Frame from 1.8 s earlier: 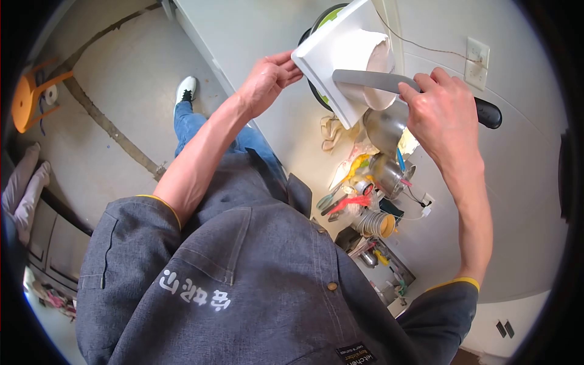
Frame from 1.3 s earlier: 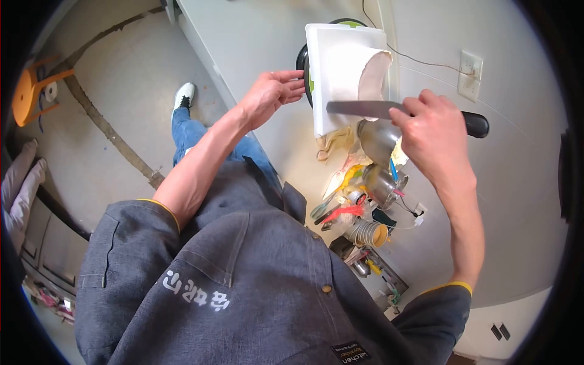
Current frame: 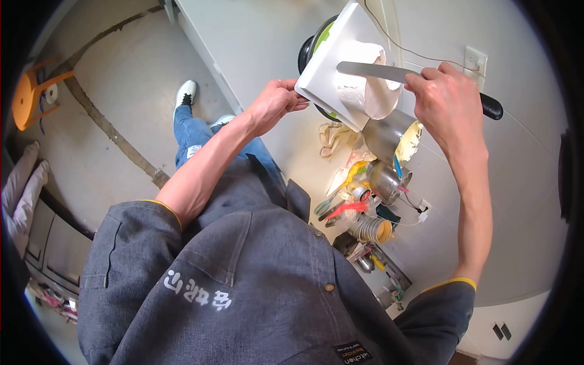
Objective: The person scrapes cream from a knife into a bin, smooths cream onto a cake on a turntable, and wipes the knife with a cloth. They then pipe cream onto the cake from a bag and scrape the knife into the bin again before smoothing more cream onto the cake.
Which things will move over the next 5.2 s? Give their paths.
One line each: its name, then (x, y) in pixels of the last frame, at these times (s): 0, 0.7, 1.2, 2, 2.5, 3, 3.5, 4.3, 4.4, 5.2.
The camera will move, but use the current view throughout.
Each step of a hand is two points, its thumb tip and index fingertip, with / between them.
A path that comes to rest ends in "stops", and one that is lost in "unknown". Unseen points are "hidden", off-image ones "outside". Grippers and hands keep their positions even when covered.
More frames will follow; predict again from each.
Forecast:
palette knife with black handle: (415, 78) (409, 105) (421, 68) (409, 100) (404, 117) (454, 71) (445, 111) (337, 176) (333, 170) (279, 105)
crescent cake on square white board: (358, 76) (361, 75) (357, 75) (358, 75) (357, 70) (358, 72) (361, 76) (380, 99) (380, 99) (353, 72)
black and green turntable: (316, 60) (312, 72) (316, 61) (310, 69) (321, 64) (313, 54) (328, 62) (367, 105) (367, 105) (336, 79)
piping bag of pale pink cream: (341, 175) (341, 175) (341, 175) (341, 175) (341, 175) (341, 175) (341, 175) (341, 175) (341, 175) (348, 205)
left hand: (295, 104)/(316, 89) (290, 95)/(308, 72) (291, 99)/(310, 76) (288, 109)/(308, 85) (288, 104)/(310, 78) (292, 109)/(310, 89) (292, 109)/(308, 91) (342, 175)/(338, 181) (340, 165)/(336, 170) (300, 97)/(291, 89)
right hand: (423, 89)/(420, 86) (416, 118)/(414, 114) (428, 80)/(422, 74) (416, 116)/(409, 108) (409, 131)/(409, 130) (460, 85)/(459, 77) (455, 135)/(455, 127) (335, 189)/(331, 186) (347, 185)/(345, 182) (364, 205)/(361, 203)

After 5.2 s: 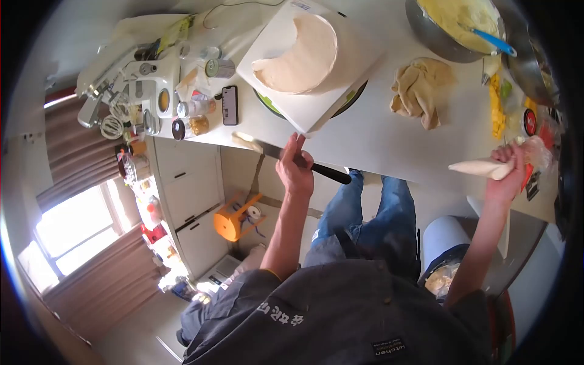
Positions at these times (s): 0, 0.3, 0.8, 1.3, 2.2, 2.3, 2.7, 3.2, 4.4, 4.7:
palette knife with black handle: (287, 156) (271, 143) (295, 144) stops
black and green turntable: (308, 84) (311, 81) (320, 77) stops
piping bag of pale pink cream: (497, 168) (452, 150) (398, 93) (396, 83) (405, 75) (399, 74) (408, 75) (403, 71) (396, 78) (392, 81)
left hand: (290, 137)/(294, 133) (276, 129)/(271, 117) (302, 137)/(297, 126) (303, 138)/(298, 124) (297, 136)/(295, 127) (297, 136)/(294, 127) (295, 136)/(292, 127) (293, 136)/(289, 127) (292, 139)/(287, 121) (295, 140)/(292, 125)
right hand: (518, 150)/(514, 150) (478, 130)/(467, 139) (438, 76)/(414, 94) (430, 64)/(409, 85) (438, 55)/(420, 78) (434, 52)/(416, 78) (442, 58)/(423, 79) (439, 52)/(424, 77) (426, 56)/(412, 80) (428, 61)/(411, 85)

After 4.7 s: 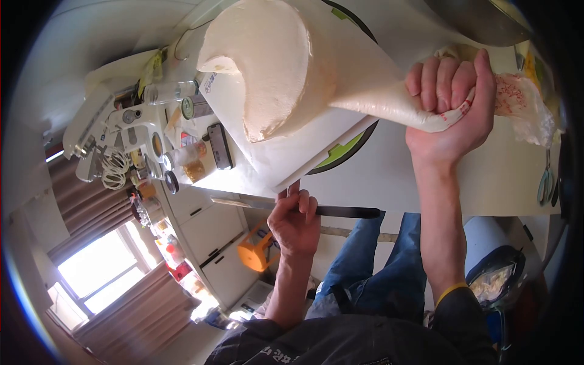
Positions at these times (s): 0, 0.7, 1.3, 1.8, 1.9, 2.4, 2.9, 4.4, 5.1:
palette knife with black handle: (290, 208) (291, 208) (291, 210) (288, 223) (301, 234) (401, 240) (558, 218) (497, 311) (508, 297)
piping bag of pale pink cream: (431, 102) (474, 86) (458, 54) (522, 151) (534, 167) (540, 147) stops
beige cloth: (447, 55) (447, 55) (447, 55) (447, 55) (447, 55) (447, 55) (447, 55) (458, 272) (453, 154)
left hand: (293, 198)/(286, 178) (289, 199)/(278, 178) (291, 198)/(281, 171) (300, 211)/(294, 185) (314, 224)/(311, 196) (442, 258)/(455, 217) (466, 211)/(460, 177) (443, 275)/(445, 265) (444, 210)/(436, 166)
right hand: (487, 58)/(463, 106) (534, 56)/(514, 106) unknown

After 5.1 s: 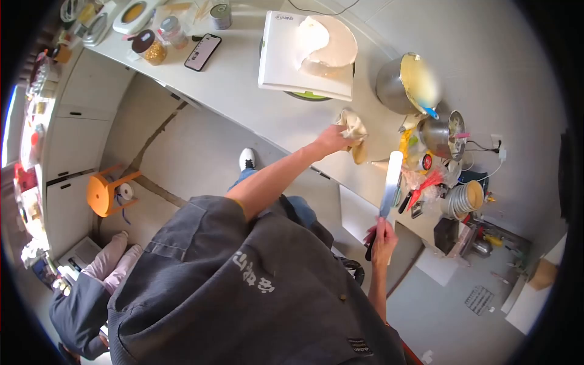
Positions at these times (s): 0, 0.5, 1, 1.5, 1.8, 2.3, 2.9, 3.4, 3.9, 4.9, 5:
palette knife with black handle: (385, 206) (361, 39) (307, 20) (311, 21) (319, 27) (312, 34) (300, 16) (300, 17) (299, 21) (306, 34) (305, 34)
crescent cake on square white board: (319, 50) (317, 53) (314, 53) (315, 55) (316, 55) (310, 58) stops
black and green turntable: (308, 71) (304, 77) (287, 79) (286, 79) (285, 77) (289, 75) (290, 77) (286, 74) (287, 75) (286, 77) (288, 80)
left hand: (351, 142)/(346, 130) (291, 105)/(292, 85) (278, 99)/(278, 80) (283, 102)/(286, 88) (273, 95)/(275, 80) (275, 104)/(280, 84) (272, 101)/(276, 84) (273, 101)/(278, 83) (275, 102)/(279, 83) (267, 97)/(270, 76) (266, 97)/(267, 76)
right hand: (380, 219)/(374, 221) (384, 46)/(357, 35) (317, 22)/(311, 21) (323, 23)/(317, 23) (334, 28)/(318, 31) (321, 39)/(321, 37) (315, 20)/(302, 19) (311, 20)/(305, 22) (313, 23)/(307, 24) (316, 36)/(315, 36) (314, 39)/(315, 38)

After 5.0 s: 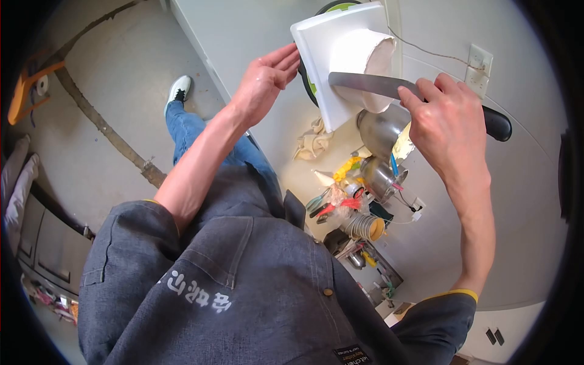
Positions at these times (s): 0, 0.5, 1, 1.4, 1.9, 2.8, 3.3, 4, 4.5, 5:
palette knife with black handle: (418, 91) (418, 96) (422, 78) (424, 68) (437, 44) (426, 59) (431, 52) (430, 56) (427, 61) (422, 80)
black and green turntable: (310, 64) (303, 55) (304, 58) (304, 58) (304, 59) (305, 40) (304, 53) (304, 55) (311, 54) (311, 57)
left hand: (286, 80)/(300, 49) (285, 87)/(299, 61) (286, 94)/(302, 67) (285, 95)/(301, 68) (290, 100)/(305, 75) (282, 90)/(302, 67) (285, 97)/(302, 71) (286, 99)/(304, 73) (285, 94)/(300, 68) (283, 90)/(301, 62)
right hand: (421, 108)/(423, 110) (424, 107)/(422, 104) (429, 98)/(423, 90) (432, 84)/(427, 79) (448, 57)/(438, 50) (432, 74)/(422, 60) (442, 70)/(431, 57) (438, 77)/(437, 70) (437, 81)/(428, 69) (429, 99)/(427, 97)

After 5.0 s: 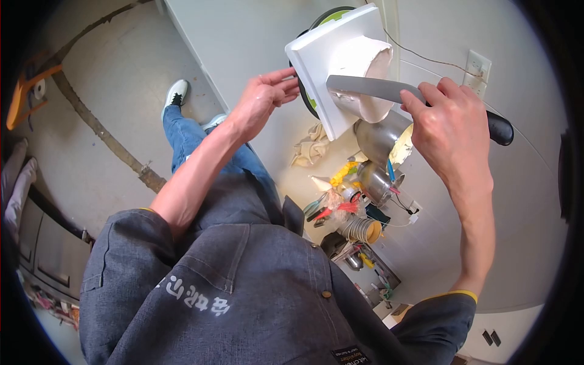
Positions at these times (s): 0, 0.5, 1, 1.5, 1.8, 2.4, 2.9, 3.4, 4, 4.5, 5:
palette knife with black handle: (420, 95) (425, 87) (430, 61) (430, 66) (422, 80) (419, 94) (417, 103) (421, 116) (443, 74) (421, 100) (429, 72)
black and green turntable: (308, 68) (301, 62) (301, 65) (307, 63) (307, 58) (306, 68) (301, 52) (305, 46) (306, 50) stops
left hand: (280, 102)/(299, 72) (281, 100)/(297, 70) (282, 112)/(300, 89) (288, 118)/(303, 94) (286, 111)/(302, 85) (282, 94)/(301, 59) (280, 99)/(297, 63) (287, 105)/(306, 89) (280, 97)/(298, 68) (279, 111)/(301, 81) (281, 112)/(301, 80)
right hand: (426, 114)/(424, 112) (434, 104)/(426, 90) (440, 79)/(432, 72) (439, 78)/(428, 73) (431, 95)/(423, 87) (425, 112)/(423, 109) (417, 116)/(419, 118) (435, 129)/(428, 124) (448, 87)/(447, 83) (427, 119)/(425, 115) (436, 90)/(430, 82)

